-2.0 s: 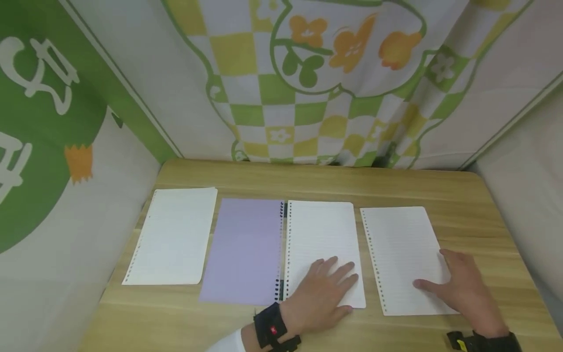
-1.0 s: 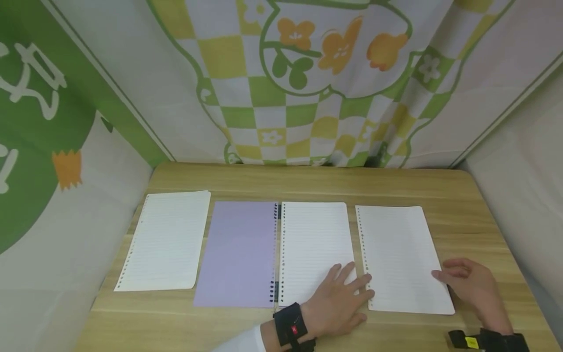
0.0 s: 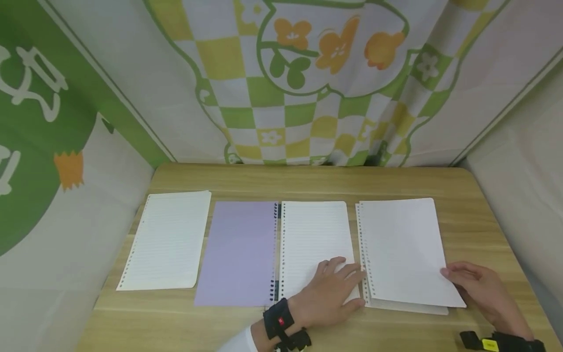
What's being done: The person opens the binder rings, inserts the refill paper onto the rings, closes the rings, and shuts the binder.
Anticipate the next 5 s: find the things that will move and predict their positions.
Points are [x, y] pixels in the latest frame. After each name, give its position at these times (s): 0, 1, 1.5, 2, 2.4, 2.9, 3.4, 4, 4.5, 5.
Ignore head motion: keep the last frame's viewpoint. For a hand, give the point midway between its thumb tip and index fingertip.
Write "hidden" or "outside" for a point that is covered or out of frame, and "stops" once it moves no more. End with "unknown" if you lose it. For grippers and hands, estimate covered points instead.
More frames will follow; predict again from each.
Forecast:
white punched refill sheet: [406, 252] [329, 245] [319, 249] [317, 251] stops
left hand: [355, 283] [279, 243] [274, 228] [280, 223] [280, 224] [280, 249] [283, 273] [287, 277] [350, 302] [359, 313]
right hand: [428, 265] [354, 257] [345, 259] [343, 261] [342, 262] [342, 261] [342, 262] [363, 255] [403, 260] [416, 261]

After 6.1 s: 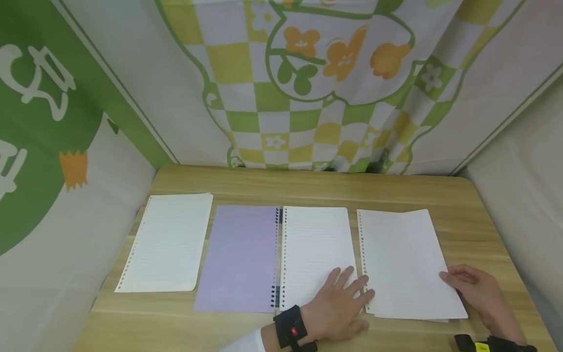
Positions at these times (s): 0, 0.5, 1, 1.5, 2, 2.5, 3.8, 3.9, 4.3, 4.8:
white punched refill sheet: [406, 263] [405, 261] [365, 253] [329, 254] [322, 254] stops
left hand: [362, 304] [345, 282] [301, 253] [274, 230] [281, 226] [282, 226] [282, 234] [282, 239] [287, 278] [286, 284]
right hand: [430, 268] [422, 270] [382, 263] [350, 261] [344, 263] [343, 262] [342, 286] [342, 285] [342, 286] [347, 285]

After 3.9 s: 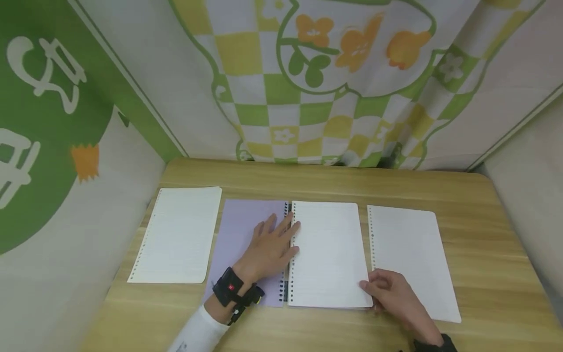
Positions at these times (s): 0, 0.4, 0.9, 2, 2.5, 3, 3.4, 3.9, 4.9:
white punched refill sheet: [411, 262] [411, 262] [411, 262] [411, 262] [420, 262] [423, 264] [420, 263] [424, 254] [348, 257]
left hand: [290, 235] [295, 273] [294, 279] [369, 301] [373, 304] [373, 302] [372, 300] [363, 272] [300, 240]
right hand: [351, 283] [351, 283] [356, 283] [423, 271] [438, 270] [441, 274] [439, 272] [437, 269] [371, 256]

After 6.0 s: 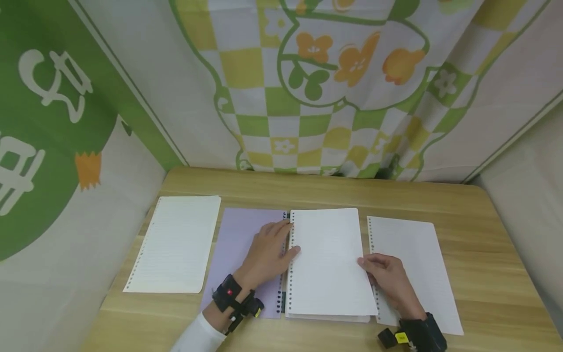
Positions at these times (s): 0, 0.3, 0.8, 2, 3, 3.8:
left hand: [288, 234] [291, 234] [291, 235] [288, 288] [290, 292] [370, 322]
right hand: [350, 257] [349, 257] [348, 261] [350, 282] [409, 267] [422, 274]

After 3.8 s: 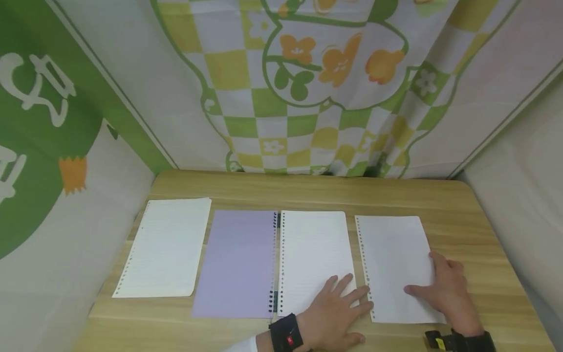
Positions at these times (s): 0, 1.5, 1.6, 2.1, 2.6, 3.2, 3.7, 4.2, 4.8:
white punched refill sheet: [398, 269] [375, 263] [366, 263] [336, 261] [319, 256] [318, 259] stops
left hand: [360, 317] [324, 251] [319, 249] [291, 247] [273, 240] [281, 234] [281, 233] [283, 261] [279, 291]
right hand: [410, 269] [393, 265] [385, 265] [354, 248] [337, 248] [336, 250] [333, 267] [337, 281] [343, 278]

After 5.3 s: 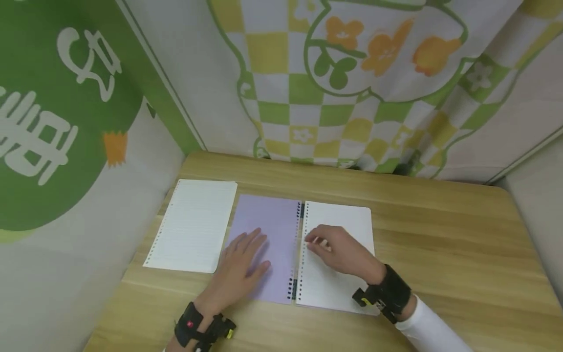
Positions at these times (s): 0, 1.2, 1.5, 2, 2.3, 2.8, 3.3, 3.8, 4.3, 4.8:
white punched refill sheet: [193, 225] [193, 225] [193, 228] [190, 222] [194, 224] [229, 237] [286, 243] [327, 250] [342, 256] [342, 254]
left hand: [260, 247] [162, 224] [157, 224] [155, 225] [160, 226] [193, 233] [242, 242] [281, 247] [294, 240] [303, 232]
right hand: [300, 243] [206, 284] [205, 284] [211, 241] [225, 220] [255, 229] [309, 235] [348, 241] [363, 247] [360, 245]

